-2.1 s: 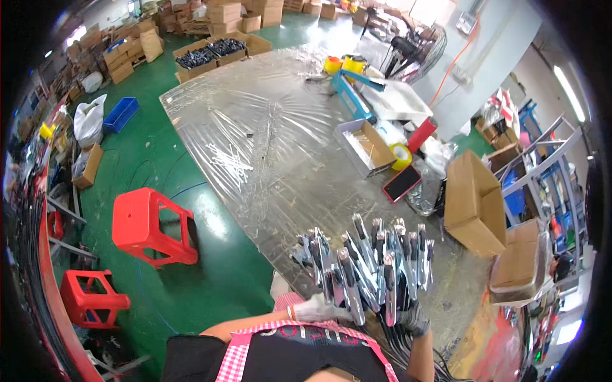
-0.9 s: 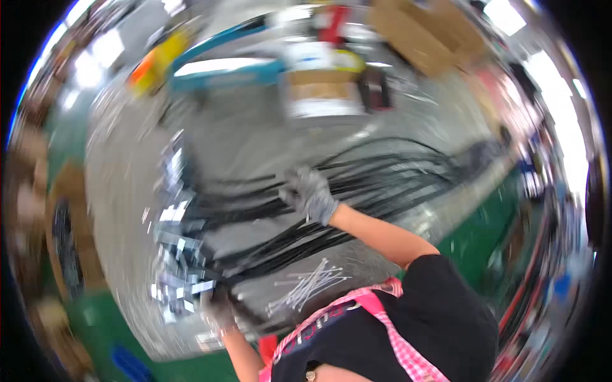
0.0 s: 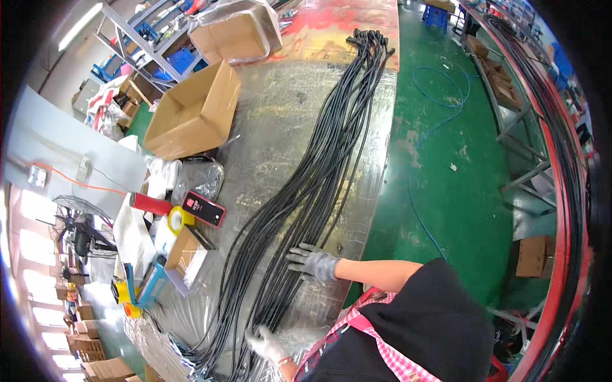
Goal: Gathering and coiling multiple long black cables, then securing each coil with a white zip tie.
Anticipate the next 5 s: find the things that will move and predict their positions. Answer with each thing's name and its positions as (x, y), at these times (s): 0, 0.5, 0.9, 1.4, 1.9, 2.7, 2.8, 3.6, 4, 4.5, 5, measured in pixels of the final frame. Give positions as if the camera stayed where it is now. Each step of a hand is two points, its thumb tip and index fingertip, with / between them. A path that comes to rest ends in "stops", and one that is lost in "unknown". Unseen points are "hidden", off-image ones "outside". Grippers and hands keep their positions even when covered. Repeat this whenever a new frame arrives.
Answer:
bundle of black cables with metal clamps: (292, 218) (306, 192) (333, 194) (316, 205) (324, 204) (293, 198) (297, 199) (295, 220) (257, 221) (257, 232) (257, 232)
left hand: (261, 327)/(246, 330) (317, 233)/(302, 223) (333, 157)/(321, 149) (315, 147)/(301, 141) (320, 135)/(311, 130) (324, 86)/(314, 80) (330, 86)/(319, 81) (387, 147)/(378, 153) (465, 246)/(465, 243) (437, 267)/(438, 263) (417, 338)/(418, 332)
right hand: (304, 278)/(289, 265) (371, 181)/(369, 168) (345, 99)/(345, 90) (337, 98)/(333, 91) (366, 67)/(361, 57) (332, 61)/(331, 57) (339, 62)/(336, 58) (359, 69)/(350, 57) (338, 179)/(323, 177) (335, 241)/(326, 238) (300, 359)/(295, 359)

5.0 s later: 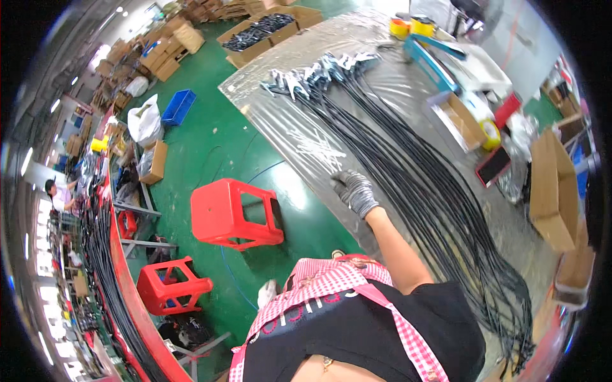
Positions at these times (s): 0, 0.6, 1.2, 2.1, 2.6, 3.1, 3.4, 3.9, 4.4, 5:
black cable with metal clamp: hidden hidden (275, 55) (237, 73) (248, 63) (252, 52) (256, 76) (271, 88) (273, 89) (275, 96)
left hand: (275, 286)/(278, 288) (228, 224)/(228, 229) (255, 49)/(266, 45) (240, 46)/(248, 42) (258, 43)/(264, 49) (252, 41)/(259, 41) (261, 59)/(256, 72) (267, 89)/(261, 94) (269, 83)/(265, 91) (257, 91)/(266, 95)
right hand: (334, 184)/(334, 179) (336, 88)/(338, 92) (286, 54)/(292, 52) (286, 62)/(293, 62) (267, 63)/(273, 63) (297, 100)/(301, 98) (264, 79)/(276, 71) (315, 140)/(321, 140) (271, 94)/(277, 93) (271, 104)/(274, 103)

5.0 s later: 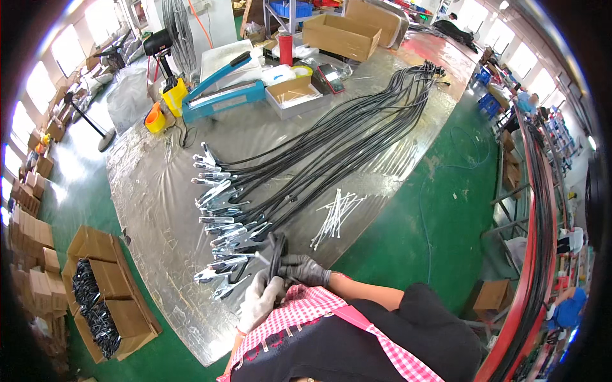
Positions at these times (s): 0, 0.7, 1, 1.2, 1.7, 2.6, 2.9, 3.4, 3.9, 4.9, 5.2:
black cable with metal clamp: (275, 263) (261, 266) (258, 268) (258, 266) (259, 272) (183, 312) (196, 321) (200, 318) (188, 312) stops
white zip tie: (262, 258) (254, 258) (256, 256) (256, 256) hidden hidden (199, 299) (217, 298) (220, 316) hidden hidden
left hand: (278, 280)/(274, 275) (263, 264)/(264, 255) (267, 264)/(260, 248) (268, 266)/(261, 249) (268, 268)/(264, 249) (192, 322)/(185, 316) (225, 327)/(215, 321) (193, 323)/(175, 318) (186, 312)/(172, 309) (228, 257)/(195, 242) (241, 235)/(237, 223)
right hand: (280, 272)/(274, 269) (272, 258)/(268, 243) (265, 257)/(256, 236) (267, 258)/(256, 239) (265, 260)/(261, 252) (272, 272)/(271, 271) (265, 297)/(261, 293) (230, 311)/(215, 299) (257, 296)/(247, 288) (259, 205)/(256, 197) (253, 235)/(256, 227)

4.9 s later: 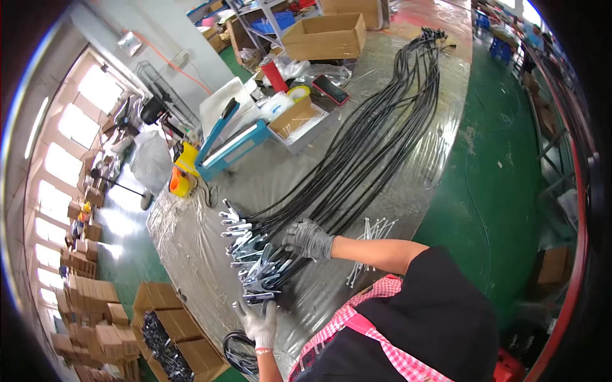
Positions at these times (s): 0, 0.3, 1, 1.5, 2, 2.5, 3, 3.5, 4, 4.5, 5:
black cable with metal clamp: hidden (283, 294) (265, 339) (275, 318) (280, 332) (241, 353) (301, 317) (302, 311) (297, 312) (306, 308) (302, 310)
left hand: (271, 304)/(239, 295) (267, 298)/(264, 285) (232, 333)/(245, 322) (212, 323)/(231, 328) (264, 329)/(264, 315) (214, 346)/(228, 341) (287, 318)/(304, 328) (299, 312)/(307, 318) (294, 316)/(305, 320) (306, 323)/(310, 323) (299, 322)/(307, 322)
right hand: (292, 251)/(287, 243) (285, 288)/(286, 280) (259, 331)/(261, 324) (299, 236)/(303, 233) (271, 302)/(261, 296) (327, 264)/(322, 259) (326, 304)/(313, 295) (366, 245)/(360, 240) (351, 258)/(347, 255) (326, 316)/(319, 313) (328, 309)/(317, 309)

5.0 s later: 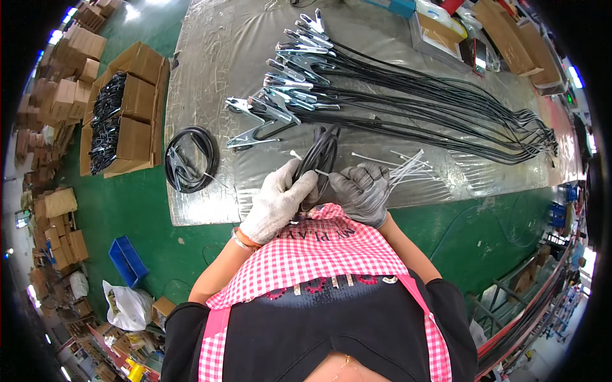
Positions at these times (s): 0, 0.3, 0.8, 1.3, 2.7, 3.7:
black cable with metal clamp: (317, 164) (317, 165) (318, 169) (319, 177) (197, 166) (190, 158)
white zip tie: (318, 171) (320, 174) (314, 167) (317, 163) hidden (167, 141)
left hand: (314, 176)/(315, 182) (317, 179)/(316, 161) (318, 182)/(317, 159) (322, 194)/(328, 181) (161, 187)/(158, 176) (173, 188)/(164, 186)
right hand: (337, 188)/(332, 177) (329, 181)/(332, 160) (329, 174)/(332, 140) (323, 163)/(322, 146) (220, 173)/(214, 151) (261, 171)/(254, 156)

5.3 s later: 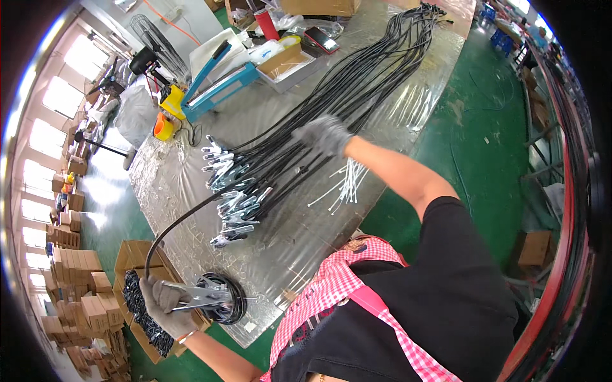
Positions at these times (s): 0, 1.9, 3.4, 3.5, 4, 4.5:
black cable with metal clamp: (215, 196) (258, 246) (284, 231) (279, 233) (279, 231) (283, 235)
left hand: (145, 278)/(154, 275) (256, 255)/(262, 251) (283, 241)/(290, 242) (282, 240)/(288, 239) (286, 238)/(277, 228) (292, 241)/(284, 228)
right hand: (297, 142)/(305, 139) (298, 255)/(289, 248) (306, 235)/(297, 230) (302, 232)/(293, 228) (282, 231)/(272, 201) (283, 231)/(270, 212)

